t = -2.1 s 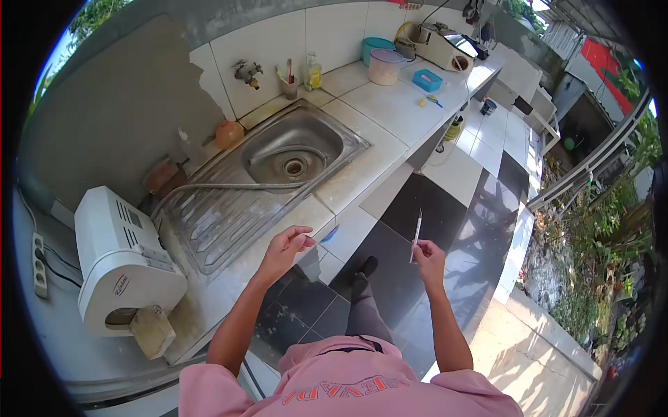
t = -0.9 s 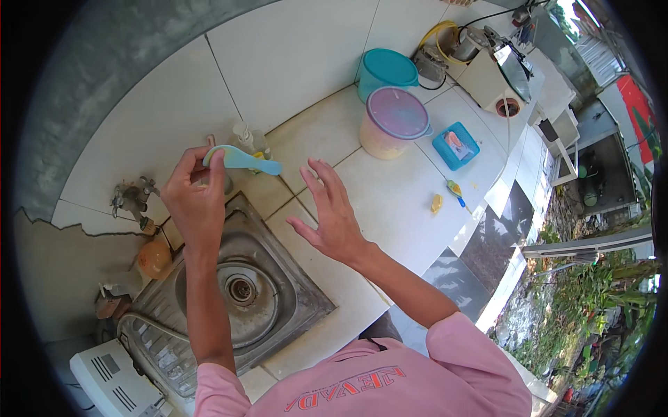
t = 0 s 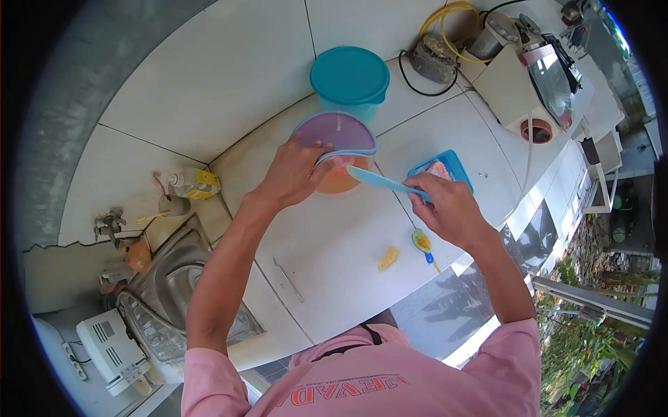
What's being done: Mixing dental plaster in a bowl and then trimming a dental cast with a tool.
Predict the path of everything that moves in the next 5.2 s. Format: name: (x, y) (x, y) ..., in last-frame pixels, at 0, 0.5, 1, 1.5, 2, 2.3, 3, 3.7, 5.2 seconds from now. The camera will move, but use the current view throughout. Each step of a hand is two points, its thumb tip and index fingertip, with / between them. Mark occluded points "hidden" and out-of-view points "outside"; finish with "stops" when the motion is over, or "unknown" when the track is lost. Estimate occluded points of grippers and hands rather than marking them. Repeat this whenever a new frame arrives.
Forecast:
light blue plastic spatula: (387, 183) (333, 181) (325, 192) (347, 184) (429, 232) (434, 239) (262, 273) (202, 277) (202, 338)
purple round lid with blue rim: (336, 137) (329, 136) (329, 138) (328, 136) (336, 151) (330, 157) stops
left hand: (335, 160)/(331, 149) (329, 148)/(314, 161) (327, 148)/(320, 148) (332, 145)/(311, 166) (354, 157)/(331, 128) (377, 159)/(339, 118) (187, 254)/(208, 212) (169, 361)/(165, 333) (159, 352)/(153, 315)
right hand: (416, 196)/(409, 185) (359, 181)/(358, 180) (348, 186)/(347, 185) (364, 179)/(359, 177) (452, 236)/(444, 228) (456, 243)/(450, 234) (295, 300)/(276, 291) (213, 280)/(207, 274) (207, 341)/(203, 338)

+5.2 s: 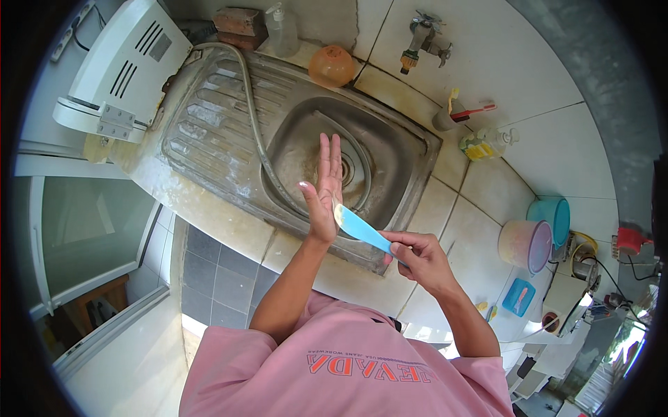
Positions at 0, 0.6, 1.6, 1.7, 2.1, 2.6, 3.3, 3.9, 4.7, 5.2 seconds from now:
light blue plastic spatula: (367, 234) (359, 167) (395, 248) (399, 250) (447, 273) (509, 320) (517, 301) (514, 307) (534, 275) (535, 285)
left hand: (298, 184)/(326, 135) (243, 202)/(263, 169) (312, 168)/(362, 135) (317, 168)/(367, 136) (393, 174)/(404, 159) (516, 259)/(538, 251) (510, 266)/(524, 257) (512, 273)/(527, 258) (551, 264)/(537, 254) (552, 266)/(538, 256)
right hand: (392, 250)/(377, 238) (366, 187)/(364, 170) (417, 265)/(405, 251) (420, 269)/(409, 252) (450, 290)/(448, 279) (504, 334)/(509, 324) (522, 315)/(525, 304) (518, 321)/(520, 313) (535, 290)/(537, 283) (518, 275)/(519, 271)

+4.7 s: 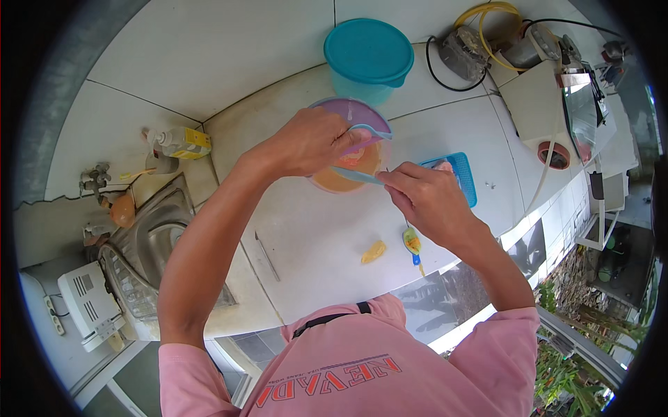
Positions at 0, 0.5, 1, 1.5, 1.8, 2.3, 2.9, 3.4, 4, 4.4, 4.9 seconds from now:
light blue plastic spatula: (363, 177) (383, 187) (403, 197) (422, 207) (467, 244) (373, 274) (209, 295) (190, 253) (168, 304) (168, 318) (177, 332)
purple round lid with blue rim: (350, 122) (349, 119) (348, 117) (346, 123) (340, 143) (347, 142) stops
left hand: (371, 135)/(331, 149) (371, 136)/(328, 154) (366, 139)/(330, 157) (372, 152)/(352, 154) (378, 205)/(393, 162) (251, 210)/(288, 164) (161, 257)/(177, 214) (152, 315)/(142, 290) (149, 327)/(141, 299) (146, 323)/(140, 287) (144, 336)/(136, 294)
right hand: (398, 189)/(390, 179) (363, 187)/(361, 182) (364, 185)/(362, 183) (452, 210)/(446, 202) (492, 256)/(489, 246) (394, 297)/(395, 279) (236, 322)/(222, 310) (198, 257)/(193, 249) (170, 301)/(164, 297) (186, 326)/(171, 319) (185, 334)/(175, 327)

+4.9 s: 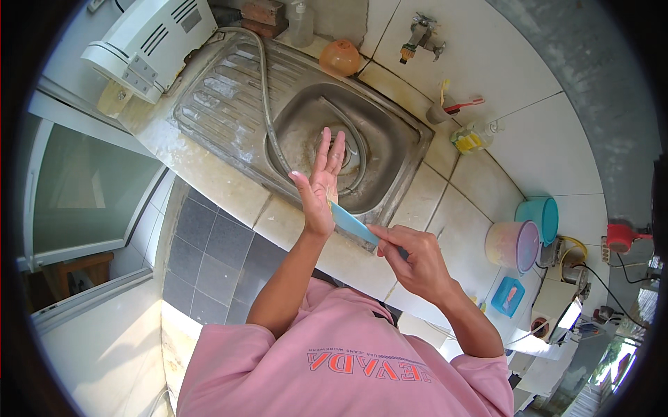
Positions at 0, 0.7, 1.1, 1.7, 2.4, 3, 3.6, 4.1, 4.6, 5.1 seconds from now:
metal scalpel: (436, 246) (436, 246) (436, 246) (436, 246) (429, 241) (472, 304) (438, 379) outside outside outside
light blue plastic spatula: (359, 228) (360, 229) (381, 239) (431, 296) (402, 248) (426, 238) (446, 347) outside outside outside
yellow dental cast: (470, 300) (470, 300) (470, 300) (470, 300) (470, 300) (466, 301) (442, 372) outside outside outside
left hand: (289, 173)/(329, 129) (287, 178)/(337, 123) (294, 182)/(342, 129) (410, 195)/(408, 192) (412, 240)/(412, 242) (429, 245)/(430, 246) (432, 366)/(440, 361) outside outside outside
right hand: (386, 244)/(375, 225) (393, 249)/(379, 226) (400, 260)/(392, 240) (433, 307)/(437, 304) (420, 248)/(429, 244) (465, 296)/(470, 301) (444, 370)/(432, 366) outside outside outside

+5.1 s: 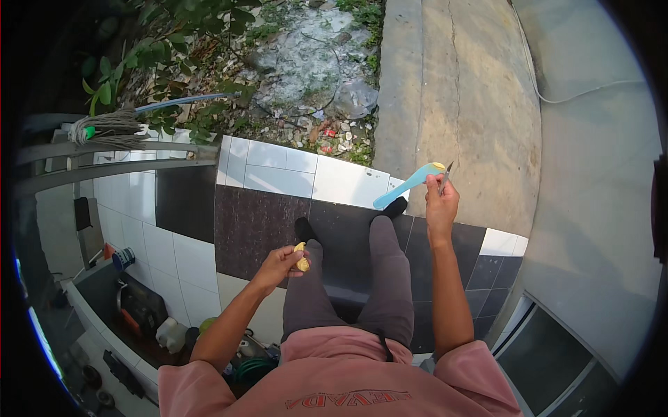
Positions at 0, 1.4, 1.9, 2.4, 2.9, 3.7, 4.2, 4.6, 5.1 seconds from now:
metal scalpel: (445, 180) (367, 159) (369, 162) (371, 164) (366, 164) (369, 158) (373, 147) stops
light blue plastic spatula: (411, 182) (349, 151) (349, 151) (349, 151) (349, 151) (349, 151) hidden hidden hidden
yellow dental cast: (302, 256) (345, 137) (345, 137) (343, 146) (338, 154) (341, 145) (350, 131) (355, 131) (355, 130)
left hand: (303, 250)/(309, 254) (342, 141)/(339, 135) (344, 143)/(340, 137) (337, 147)/(334, 144) (333, 162)/(331, 161) (339, 150)/(333, 145) (351, 141)/(342, 127) (355, 142)/(347, 126) (356, 142)/(348, 126)
right hand: (429, 176)/(425, 184) (369, 157)/(367, 150) (368, 154)/(361, 156) (361, 162)/(361, 161) (357, 161)/(358, 159) (360, 157)/(359, 154) (364, 147)/(366, 139) stops

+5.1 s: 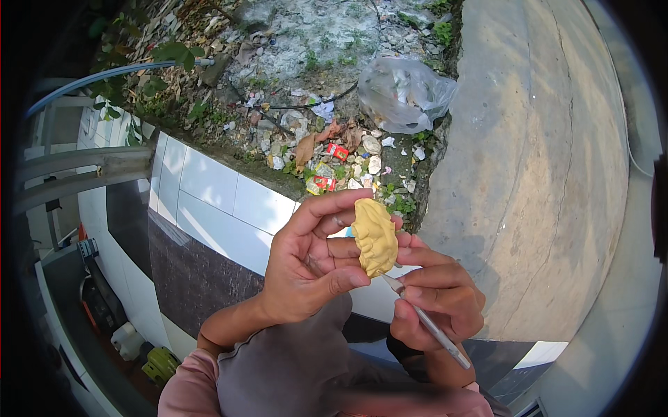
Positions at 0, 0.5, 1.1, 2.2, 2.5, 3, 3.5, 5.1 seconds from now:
metal scalpel: (426, 320) (417, 323) (410, 321) (411, 325) (414, 322) (416, 321) (426, 316) (408, 322)
yellow dental cast: (375, 238) (355, 242) (349, 242) (347, 238) (350, 229) stops
left hand: (368, 279)/(355, 181) (363, 285)/(338, 187) (359, 287)/(331, 194) (359, 278)/(332, 188) (357, 274)/(334, 175) unknown
right hand: (391, 299)/(411, 291) (379, 300)/(402, 290) (376, 307)/(396, 288) (366, 296)/(403, 289) (373, 301)/(408, 289) (374, 291)/(406, 283) (384, 302)/(415, 284) (369, 298)/(394, 287)

